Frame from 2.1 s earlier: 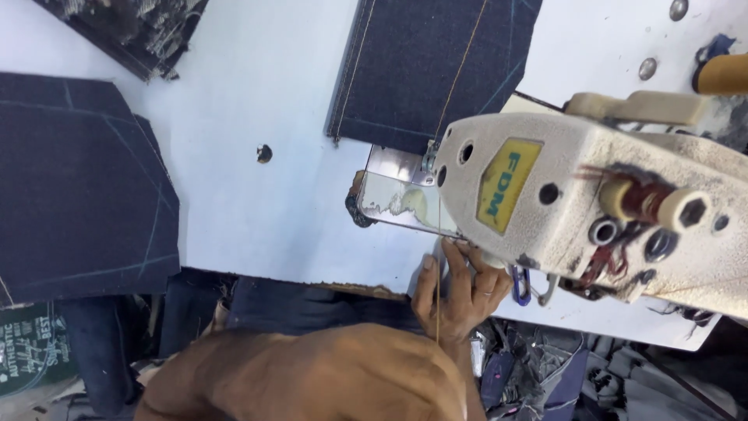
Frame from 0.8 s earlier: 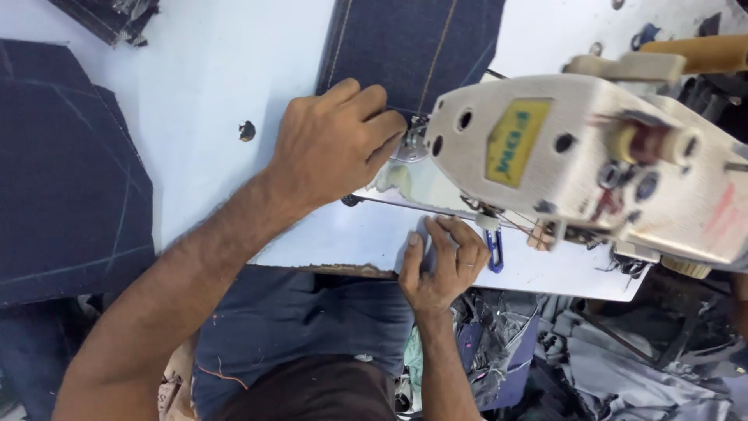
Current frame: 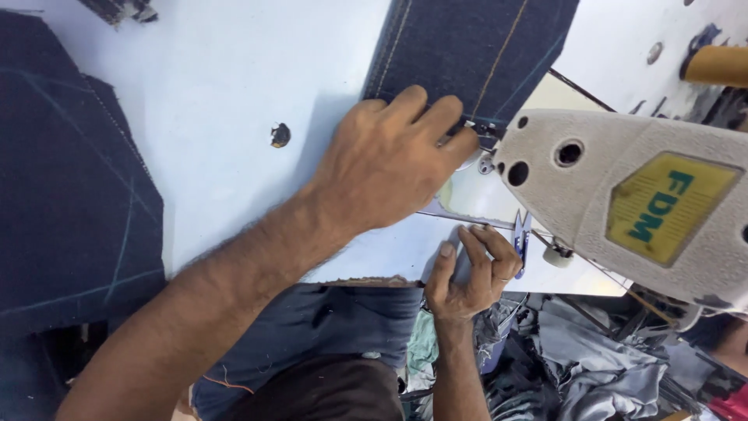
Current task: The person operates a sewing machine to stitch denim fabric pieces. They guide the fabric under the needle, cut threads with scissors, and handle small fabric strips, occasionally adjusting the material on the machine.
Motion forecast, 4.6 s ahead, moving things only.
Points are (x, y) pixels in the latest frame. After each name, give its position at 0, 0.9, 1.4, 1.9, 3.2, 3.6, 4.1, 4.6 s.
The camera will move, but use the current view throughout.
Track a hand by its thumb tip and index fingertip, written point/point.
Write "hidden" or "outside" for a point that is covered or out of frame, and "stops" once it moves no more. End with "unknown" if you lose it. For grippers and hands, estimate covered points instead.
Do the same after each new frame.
blue thread snips: (521, 243) (521, 243) (521, 243) (521, 243) (521, 243) (521, 243) (537, 187) hidden
left hand: (451, 146)/(454, 137) (448, 140)/(441, 132) (447, 141)/(436, 135) (449, 135)/(430, 137) (484, 141)/(491, 126) (466, 178)/(494, 155) (472, 180)/(484, 146) (470, 173)/(481, 142)
right hand: (448, 244)/(462, 231) (451, 243)/(463, 231) (452, 243)/(463, 231) (450, 241)/(463, 229) (480, 203)/(489, 193) (456, 308)/(460, 307) (625, 166)/(612, 139) (556, 60)/(562, 38)

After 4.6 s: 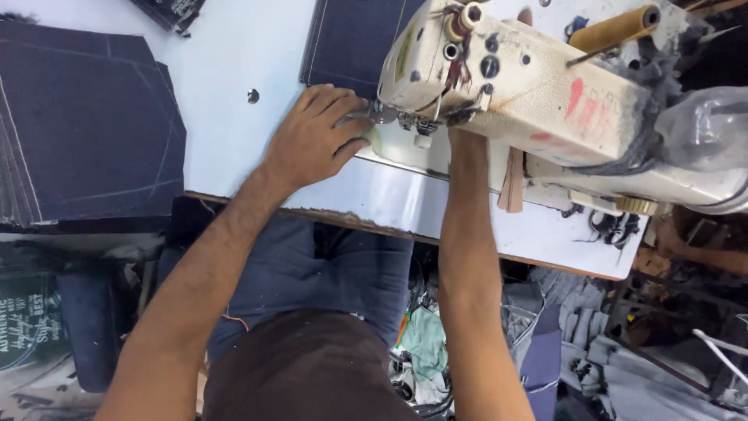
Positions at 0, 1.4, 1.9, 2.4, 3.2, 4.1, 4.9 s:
right hand: (462, 93)/(473, 82) (438, 334)/(444, 331) (493, 210)/(500, 202) (482, 160)/(486, 169) (495, 164)/(502, 166) (504, 165)/(511, 162) (513, 155)/(514, 155)

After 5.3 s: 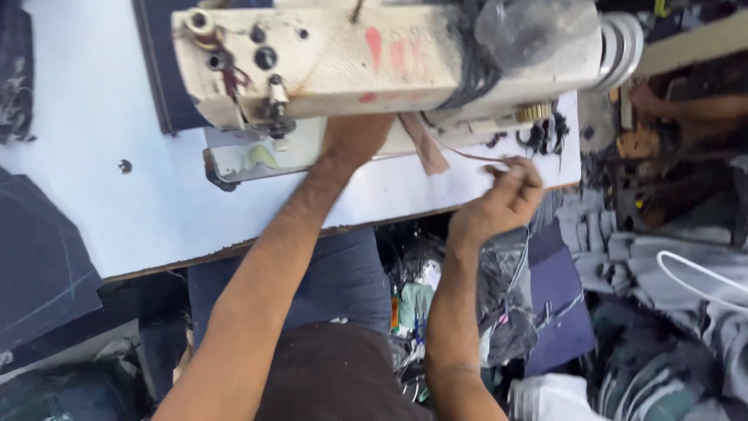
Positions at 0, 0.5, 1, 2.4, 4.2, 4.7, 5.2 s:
dark denim pocket piece: (41, 257) (41, 257) (41, 257) (41, 257) (41, 257) outside outside
narrow tan strip: (470, 156) (414, 245) (286, 248) (237, 210) (232, 189) stops
left hand: (389, 108)/(392, 91) (387, 121)/(390, 106) (280, 237)/(278, 195) outside unknown
right hand: (517, 169)/(517, 163) (438, 247)/(436, 243) (292, 205)/(291, 203) (229, 194)/(216, 160) (231, 185)/(219, 149) (226, 189)/(214, 150) (227, 184)/(230, 144)

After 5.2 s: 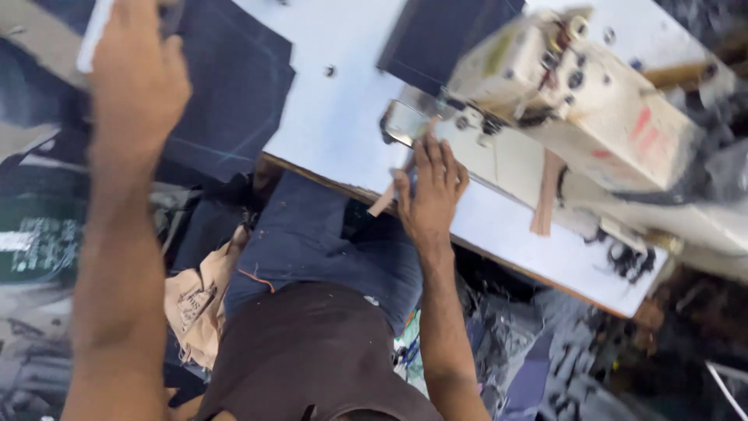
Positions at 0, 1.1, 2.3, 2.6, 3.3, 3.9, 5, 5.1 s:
dark denim pocket piece: (216, 88) (390, 172) (399, 174) (399, 174) (405, 170) stops
left hand: (173, 43)/(164, 20) (408, 133)/(419, 104) (432, 128)/(439, 123) (436, 126)/(437, 118) (426, 130)/(433, 125) (423, 155)/(433, 132) (423, 150)/(433, 126) (424, 150)/(435, 125)
right hand: (401, 170)/(421, 143) (409, 193)/(426, 160) (401, 197)/(422, 170) (403, 198)/(420, 172) (400, 196)/(420, 167) (457, 179)/(478, 155) (426, 165)/(441, 138) (426, 164)/(441, 138)

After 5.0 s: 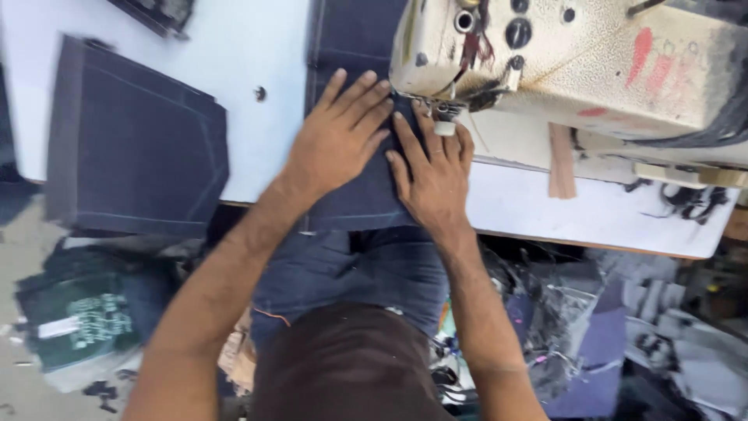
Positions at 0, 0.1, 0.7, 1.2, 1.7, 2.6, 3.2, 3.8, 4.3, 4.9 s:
dark denim pocket piece: (368, 158) (368, 157) (363, 153) (363, 156) (358, 155) (362, 158) (362, 156) (361, 154) (356, 143) (357, 109)
left hand: (384, 133)/(385, 101) (383, 133)/(387, 100) (379, 129)/(382, 98) (377, 129)/(382, 103) (347, 226)/(365, 201) (360, 219)/(362, 206) (358, 219)/(362, 206) (357, 224)/(360, 202) (354, 212)/(361, 197) (358, 176)/(366, 161)
right hand: (391, 151)/(399, 115) (390, 151)/(398, 115) (387, 147)/(394, 111) (388, 148)/(396, 112) (389, 232)/(394, 211) (366, 237)/(369, 219) (369, 235)/(370, 218) (373, 237)/(375, 219) (372, 232)/(377, 207) (370, 201)/(382, 171)

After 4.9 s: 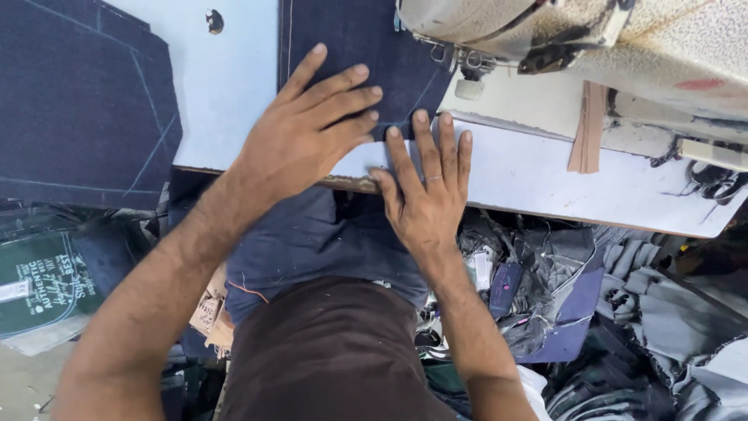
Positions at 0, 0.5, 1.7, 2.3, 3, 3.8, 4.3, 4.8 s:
dark denim pocket piece: (362, 49) (374, 2) outside stops
narrow tan strip: hidden hidden hidden hidden hidden hidden (570, 87) (528, 122)
left hand: (362, 139)/(371, 120) (368, 72)/(375, 53) (350, 124)/(353, 107) (362, 147)/(363, 127) (509, 122)/(534, 90) (575, 64)/(582, 43) (547, 96)/(580, 55) (522, 132)/(519, 110)
right hand: (375, 169)/(391, 133) (386, 102)/(403, 65) (530, 121)/(542, 107) (575, 95)/(585, 85) (584, 99)/(594, 98) (580, 100)/(601, 82) (577, 107)/(591, 98) (538, 134)/(551, 122)

